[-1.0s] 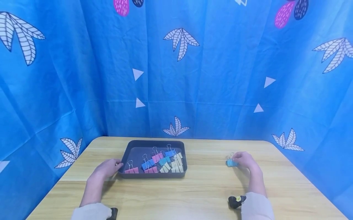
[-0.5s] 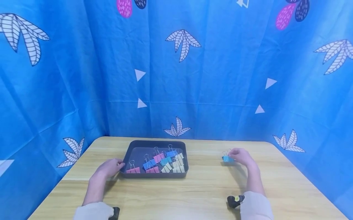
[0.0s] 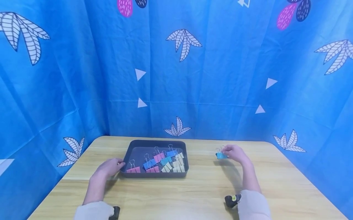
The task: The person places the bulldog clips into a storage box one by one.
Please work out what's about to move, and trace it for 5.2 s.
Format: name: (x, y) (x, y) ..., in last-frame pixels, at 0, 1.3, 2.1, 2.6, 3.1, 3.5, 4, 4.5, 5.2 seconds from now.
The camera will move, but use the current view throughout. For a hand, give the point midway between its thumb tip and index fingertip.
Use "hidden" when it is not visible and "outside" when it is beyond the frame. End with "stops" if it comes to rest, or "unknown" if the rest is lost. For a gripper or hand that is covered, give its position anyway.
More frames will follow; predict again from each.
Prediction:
teal bulldog clip: (221, 155) (200, 147) (183, 145) (177, 146) (171, 146) (166, 147) (159, 146) (153, 147) (143, 148)
right hand: (221, 153) (200, 145) (182, 143) (176, 142) (171, 142) (166, 143) (158, 142) (152, 143) (142, 145)

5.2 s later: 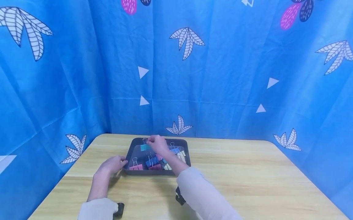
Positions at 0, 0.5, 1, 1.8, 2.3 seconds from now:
teal bulldog clip: (145, 147) (142, 154) (142, 159) stops
right hand: (144, 144) (141, 150) stops

